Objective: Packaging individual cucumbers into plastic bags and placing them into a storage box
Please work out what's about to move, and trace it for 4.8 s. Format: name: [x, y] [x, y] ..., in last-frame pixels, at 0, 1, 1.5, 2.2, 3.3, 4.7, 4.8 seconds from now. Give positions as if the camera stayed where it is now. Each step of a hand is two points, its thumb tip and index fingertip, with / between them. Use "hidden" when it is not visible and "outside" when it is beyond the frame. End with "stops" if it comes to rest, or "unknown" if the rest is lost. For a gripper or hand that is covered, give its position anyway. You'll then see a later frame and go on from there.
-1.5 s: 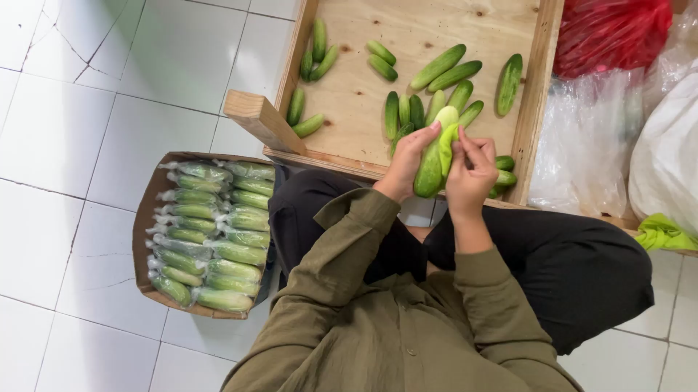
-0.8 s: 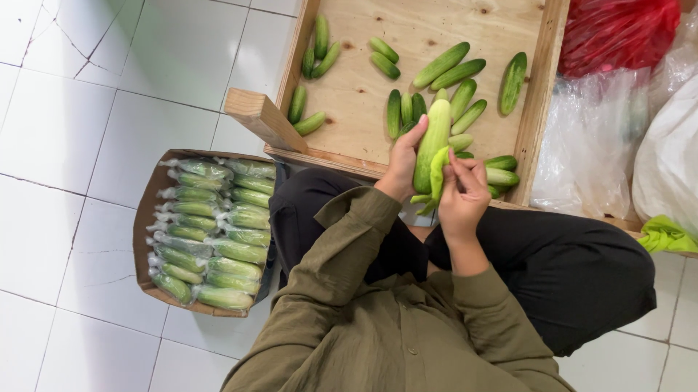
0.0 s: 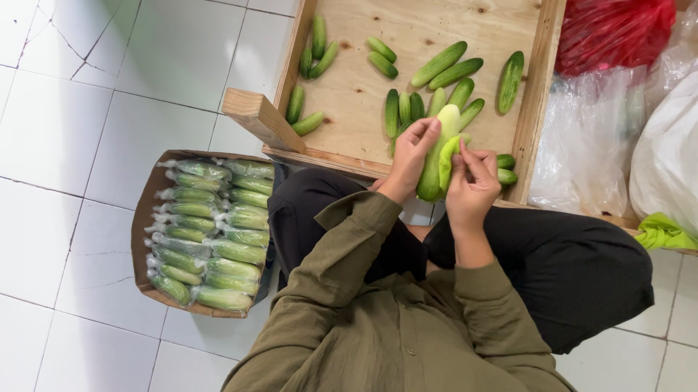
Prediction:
large pale green cucumber: [438, 152] [433, 149] [400, 133] [440, 152] [547, 224] [552, 183] [516, 177]
lime green wiping cloth: [448, 160] [448, 153] [418, 191] [425, 203] stops
small clear plastic bag: hidden hidden hidden hidden hidden [508, 168] [478, 170]
left hand: [437, 120]/[442, 119] [430, 119]/[437, 111] [378, 107]/[387, 113] [437, 120]/[431, 118] [552, 221]/[545, 215] [471, 144]/[480, 129] [482, 161]/[488, 133]
right hand: [458, 153]/[460, 138] [457, 135]/[455, 129] [427, 167]/[425, 161] [472, 155]/[446, 158] [539, 226]/[528, 227] [499, 193]/[527, 182] [478, 192]/[500, 182]

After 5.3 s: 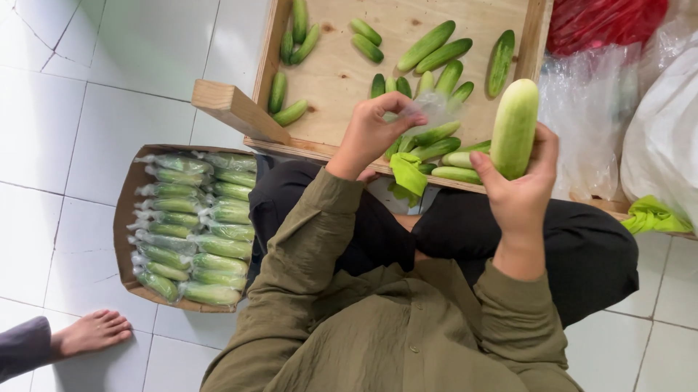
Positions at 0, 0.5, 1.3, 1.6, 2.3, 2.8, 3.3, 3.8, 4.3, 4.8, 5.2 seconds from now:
large pale green cucumber: [514, 130] [497, 149] [479, 150] [473, 113] [410, 135] [403, 164] [396, 132] [398, 129] [392, 131] [401, 139] [394, 152]
small clear plastic bag: [428, 112] [397, 109] [394, 120] [441, 134] [406, 158] [412, 150] [403, 95] [396, 94] [381, 91] [384, 109] [386, 126]
left hand: [432, 122]/[422, 114] [421, 120]/[426, 109] [431, 137]/[436, 127] [434, 150]/[438, 124] [432, 141]/[438, 109] [427, 151]/[437, 135] [416, 99]/[414, 102] [401, 79]/[403, 90] [382, 80]/[387, 91] [382, 90]/[383, 92] [384, 90]/[390, 101]
right hand: [471, 152]/[520, 125] [475, 180]/[513, 144] [475, 181]/[492, 129] [461, 121]/[519, 76] [420, 147]/[439, 108] [427, 118]/[441, 128] [465, 115]/[468, 107] [436, 152]/[445, 152] [387, 171]/[404, 163] [423, 176]/[436, 170] [419, 182]/[420, 178]

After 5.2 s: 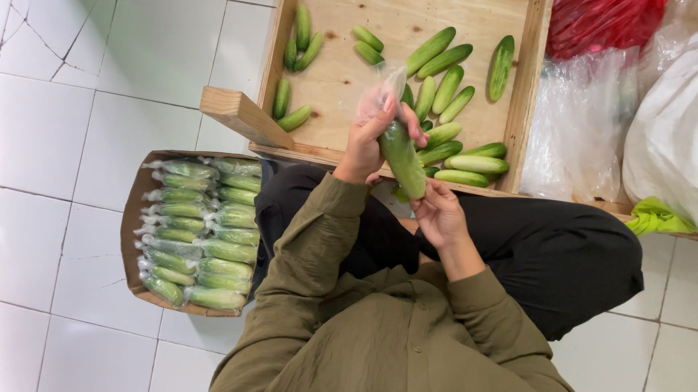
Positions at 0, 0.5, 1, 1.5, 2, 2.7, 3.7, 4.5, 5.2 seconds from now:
large pale green cucumber: [401, 158] [403, 171] [408, 186] [410, 191] [408, 203] [403, 202] [428, 183] [537, 219] [496, 166]
small clear plastic bag: [394, 133] [420, 136] [435, 152] [430, 166] [417, 195] [412, 195] [462, 180] [537, 215] [497, 166]
left hand: [393, 98]/[399, 108] [436, 127]/[432, 125] [462, 151]/[463, 147] [454, 141]/[443, 167] [462, 161]/[443, 182] [463, 165]/[446, 189] [475, 192]/[470, 188] [557, 178]/[536, 173] [492, 133]/[483, 136]
right hand: [426, 187]/[426, 182] [456, 149]/[484, 111] [464, 118]/[471, 114] [511, 102]/[495, 94] [463, 163]/[460, 155] [464, 178]/[453, 143] [517, 178]/[505, 172] [511, 139]/[519, 136] [480, 144]/[482, 150]

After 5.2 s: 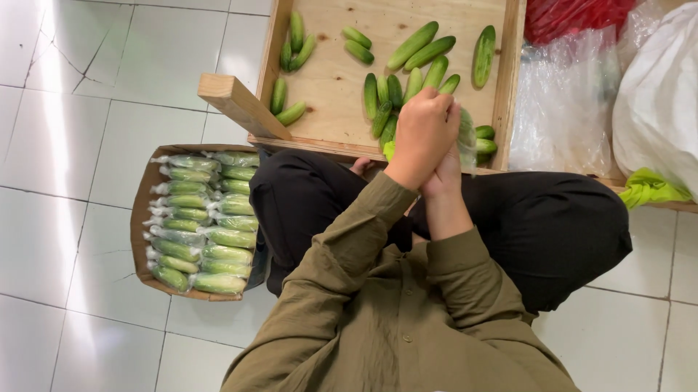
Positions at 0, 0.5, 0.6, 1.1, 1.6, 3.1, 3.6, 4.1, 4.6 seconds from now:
large pale green cucumber: [464, 139] [450, 145] [448, 146] [435, 151] [435, 157] [418, 175] [420, 187] [408, 191] [401, 188]
small clear plastic bag: [465, 139] [457, 113] [454, 116] [438, 143] [439, 154] [421, 170] [421, 182] [409, 188] [402, 185]
left hand: [456, 108]/[449, 112] [458, 110]/[449, 115] [455, 110]/[449, 112] [447, 129]/[446, 122] [447, 142]/[442, 136] [437, 142]/[439, 133] [431, 138]/[437, 130] [438, 154]/[438, 146] [433, 157]/[431, 148]
right hand: [447, 121]/[449, 126] [449, 127]/[455, 126] [450, 128]/[456, 124] [452, 128]/[457, 123] [450, 134]/[458, 126] [437, 135]/[445, 140] [436, 140]/[442, 137] [439, 147]/[439, 147] [429, 147]/[427, 153]

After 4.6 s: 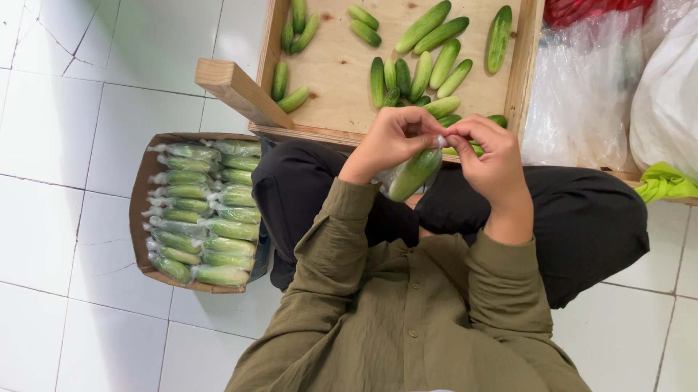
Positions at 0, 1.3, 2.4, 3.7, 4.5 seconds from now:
large pale green cucumber: [414, 174] [215, 178] [234, 189] [242, 197] [242, 197]
small clear plastic bag: [416, 171] [209, 181] [232, 189] [239, 197] [239, 197]
left hand: [448, 142]/[447, 132] [172, 159]/[163, 159] [219, 207]/[215, 194] [210, 210]/[213, 192] [402, 117]/[401, 112]
right hand: [445, 130]/[443, 137] [222, 205]/[199, 163] [253, 188]/[241, 179] [220, 189]/[215, 182] [414, 191]/[422, 162]

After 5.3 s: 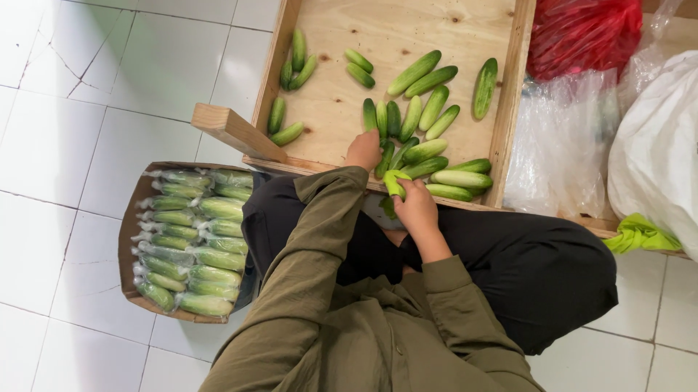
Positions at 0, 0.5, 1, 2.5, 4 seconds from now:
lime green wiping cloth: [395, 185] [427, 183] [400, 120] [410, 170] [395, 153]
small dark green cucumber: [376, 150] [400, 146] [411, 142] hidden [396, 163]
left hand: [382, 151]/[373, 143] [399, 127]/[407, 130] [394, 138]/[408, 131] [390, 141]/[399, 146] [392, 125]/[400, 137]
right hand: [395, 197]/[399, 182] [463, 163]/[452, 172] [391, 160]/[395, 129] [414, 112]/[405, 136] [406, 119]/[417, 101]

